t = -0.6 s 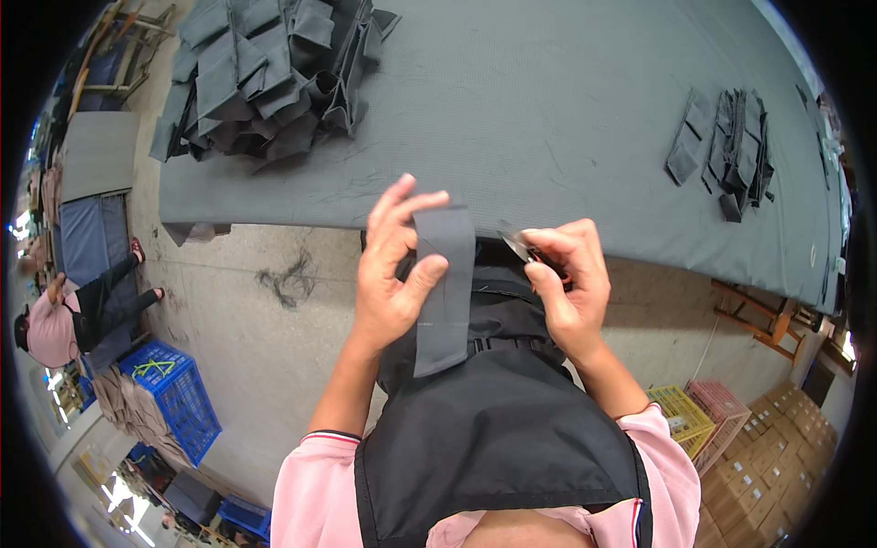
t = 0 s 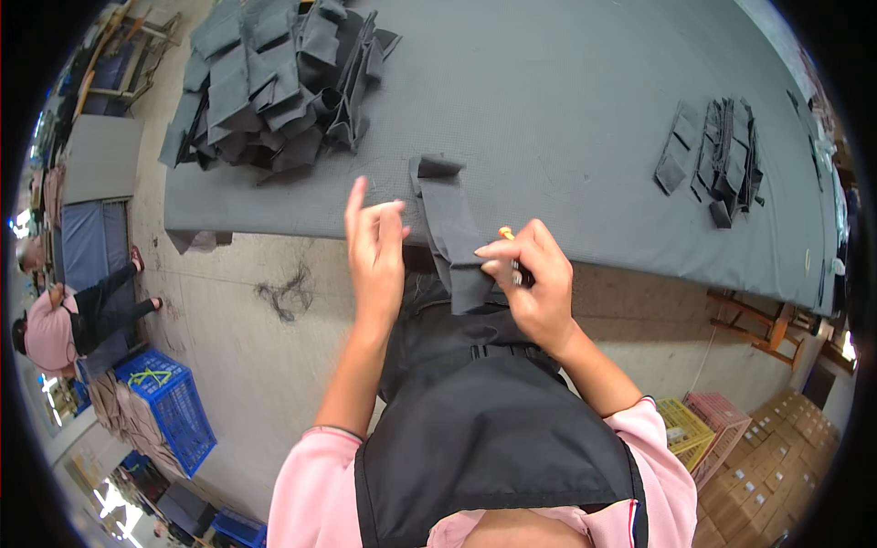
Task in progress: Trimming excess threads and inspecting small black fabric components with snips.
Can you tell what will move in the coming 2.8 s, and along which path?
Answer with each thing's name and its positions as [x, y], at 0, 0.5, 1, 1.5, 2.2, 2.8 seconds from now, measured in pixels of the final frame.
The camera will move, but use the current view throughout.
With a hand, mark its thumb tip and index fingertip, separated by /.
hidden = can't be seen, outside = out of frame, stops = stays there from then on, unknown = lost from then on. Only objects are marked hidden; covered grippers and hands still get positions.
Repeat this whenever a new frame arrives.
thread snips: [518, 267] [522, 241] [513, 245] [477, 196] [496, 262] [486, 275]
left hand: [401, 212]/[407, 209] [447, 245]/[441, 245] [445, 242]/[441, 245] [451, 232]/[451, 248] [434, 215]/[435, 227] [449, 220]/[439, 243]
right hand: [487, 268]/[483, 256] [504, 250]/[517, 225] [503, 250]/[511, 222] [451, 206]/[460, 218] [487, 273]/[491, 252] [486, 283]/[493, 263]

